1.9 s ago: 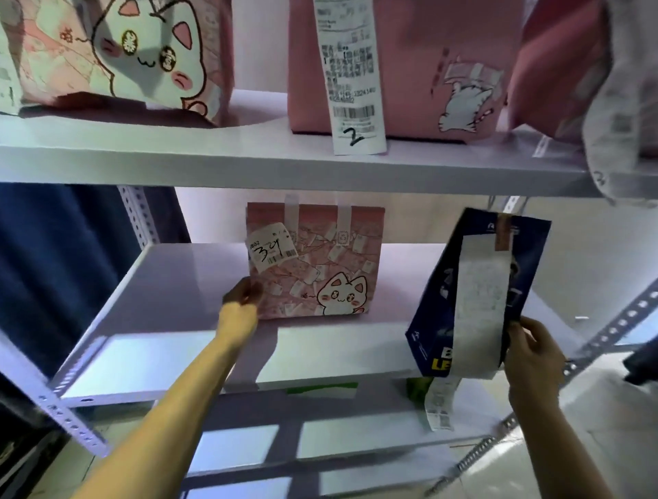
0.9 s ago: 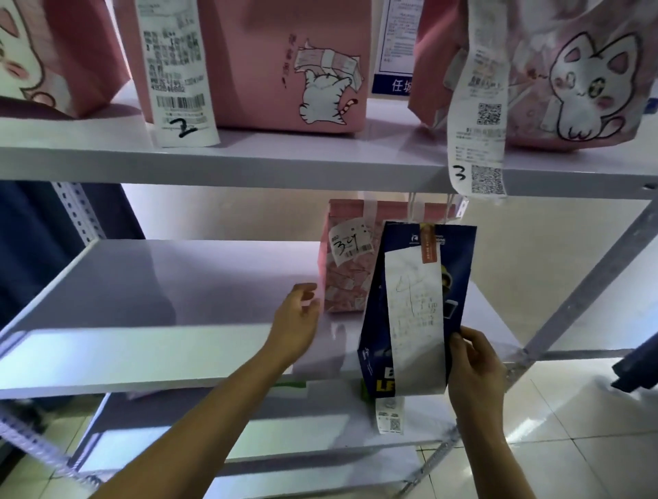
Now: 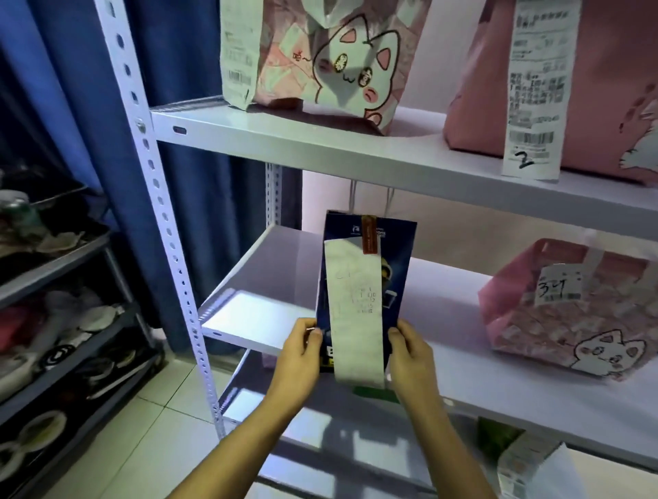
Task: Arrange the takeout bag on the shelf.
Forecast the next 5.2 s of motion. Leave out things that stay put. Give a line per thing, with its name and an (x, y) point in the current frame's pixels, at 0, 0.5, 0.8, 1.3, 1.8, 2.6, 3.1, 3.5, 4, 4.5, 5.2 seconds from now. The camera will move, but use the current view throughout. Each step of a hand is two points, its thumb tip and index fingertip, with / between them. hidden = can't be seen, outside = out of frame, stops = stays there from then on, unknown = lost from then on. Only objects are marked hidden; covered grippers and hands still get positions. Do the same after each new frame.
dark blue paper bag with long receipt: (362, 296) (303, 255) (294, 243) (288, 235) stops
pink patterned cat bag marked 329: (571, 309) (571, 309) (571, 309) (571, 309) (571, 309) (577, 307) (449, 284) (432, 278) (439, 277) stops
left hand: (313, 328)/(324, 328) (253, 280)/(264, 275) (254, 273)/(266, 277) (243, 265)/(256, 264) (409, 316)/(421, 308) (516, 337)/(511, 313) (406, 320)/(396, 299) (375, 310)/(372, 285) (364, 341)/(369, 315) (318, 447)/(328, 422) (267, 445)/(275, 423)
right hand: (388, 328)/(375, 322) (322, 285)/(316, 282) (308, 274)/(303, 270) (318, 279)/(315, 267) (482, 341)/(468, 334) (622, 353)/(631, 342) (501, 338)/(516, 319) (471, 336)/(493, 315) (473, 371)/(492, 348) (381, 452)/(380, 434) (324, 429)/(318, 415)

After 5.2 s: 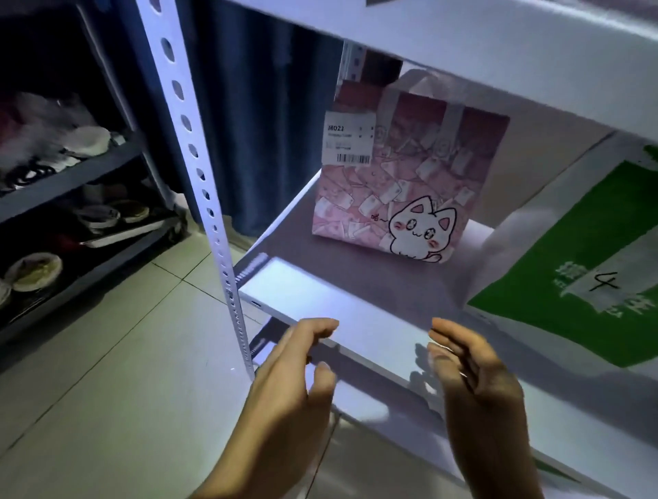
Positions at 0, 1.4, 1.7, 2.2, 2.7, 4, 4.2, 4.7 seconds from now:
green pizza bag marked 14: (586, 268) (586, 268) (586, 268) (586, 268) (568, 289) outside hidden hidden
left hand: (321, 357)/(343, 317) (342, 275)/(330, 249) (410, 307)/(405, 269) (518, 300)/(517, 253) (554, 287)/(534, 237) unknown
right hand: (435, 351)/(430, 323) (432, 287)/(472, 256) (492, 347)/(515, 317) (639, 366)/outside outside unknown

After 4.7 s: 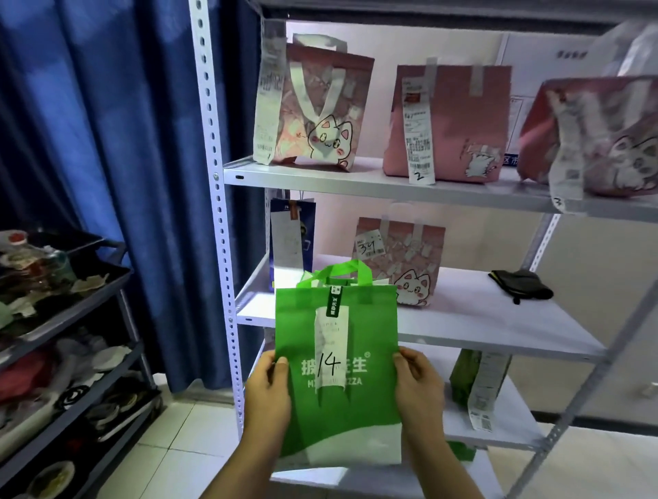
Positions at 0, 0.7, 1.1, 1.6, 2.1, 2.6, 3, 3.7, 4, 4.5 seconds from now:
pink patterned cat bag marked 329: (401, 257) (401, 257) (408, 275) (487, 287) (495, 292) (482, 281) (486, 277) (486, 277) (486, 277) hidden
green pizza bag marked 14: (337, 372) (320, 304) (322, 303) (356, 285) (369, 283) (359, 269) (355, 262) stops
left hand: (283, 360)/(295, 362) (313, 271)/(326, 271) (329, 266)/(338, 262) (359, 249)/(369, 244) (371, 253)/(381, 249) (376, 264)/(374, 253) (381, 303)/(381, 290) (420, 394)/(431, 386) (441, 421)/(453, 413) (451, 435)/(460, 426)
right hand: (397, 356)/(390, 351) (445, 259)/(454, 257) (456, 268)/(452, 268) (534, 280)/(531, 278) (546, 279)/(543, 280) (543, 283)/(546, 282) (541, 311)/(546, 308) (509, 404)/(506, 393) (503, 419)/(501, 410) (492, 423)/(490, 414)

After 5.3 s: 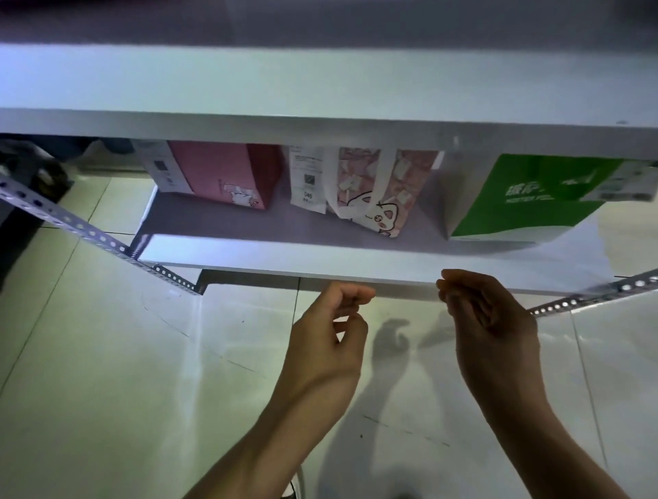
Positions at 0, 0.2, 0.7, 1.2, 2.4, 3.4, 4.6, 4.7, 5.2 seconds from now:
pink patterned cat bag with receipt 046: (370, 188) (370, 188) (370, 188) (363, 184) hidden outside outside outside outside
left hand: (349, 316)/(374, 298) (319, 291)/(338, 273) (286, 258)/(299, 246) (258, 256)/(270, 248) unknown
right hand: (449, 294)/(439, 275) (413, 280)/(403, 267) (395, 223)/(392, 210) (398, 209)/(397, 211) unknown

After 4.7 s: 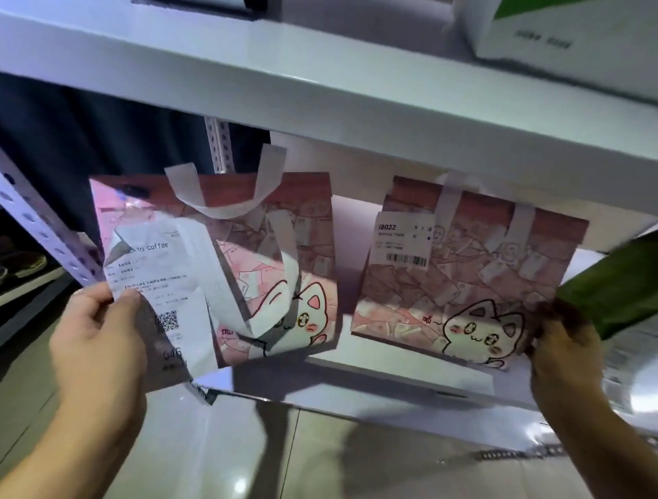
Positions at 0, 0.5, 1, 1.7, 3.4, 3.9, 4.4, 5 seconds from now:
pink patterned cat bag labelled J8022: (465, 274) (500, 299) (491, 292) (512, 336) hidden hidden (394, 357) (394, 357)
pink patterned cat bag with receipt 046: (221, 270) (293, 237) (288, 221) stops
left hand: (133, 292)/(139, 278) (213, 242)/(218, 232) (214, 213)/(216, 205) (361, 375)/(367, 334) unknown
right hand: (541, 304)/(537, 293) (586, 330)/(573, 320) (581, 323)/(570, 316) (574, 390)/(553, 381) unknown

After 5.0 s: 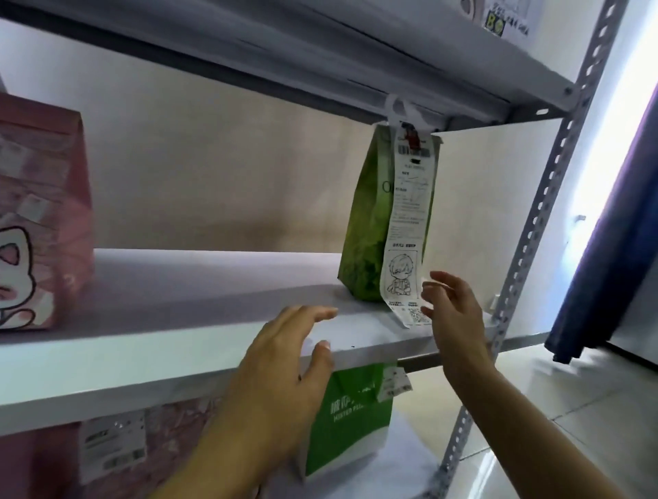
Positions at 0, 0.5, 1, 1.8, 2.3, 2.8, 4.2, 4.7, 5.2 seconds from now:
tall narrow green bag with long receipt: (391, 216) (387, 217) (319, 212) (236, 198) (238, 222) stops
plain pink coffee bag with receipt 366: (36, 465) (36, 465) (36, 465) (36, 465) (36, 465) (36, 465) outside hidden hidden
left hand: (330, 329)/(343, 304) (300, 299)/(302, 271) (278, 290)/(268, 258) (147, 303)/(148, 275) (59, 488)/(89, 441) outside outside unknown
right hand: (431, 288)/(429, 273) (396, 260)/(395, 253) (343, 263)/(332, 257) (235, 271)/(228, 255) (148, 420)/(126, 401) outside outside unknown

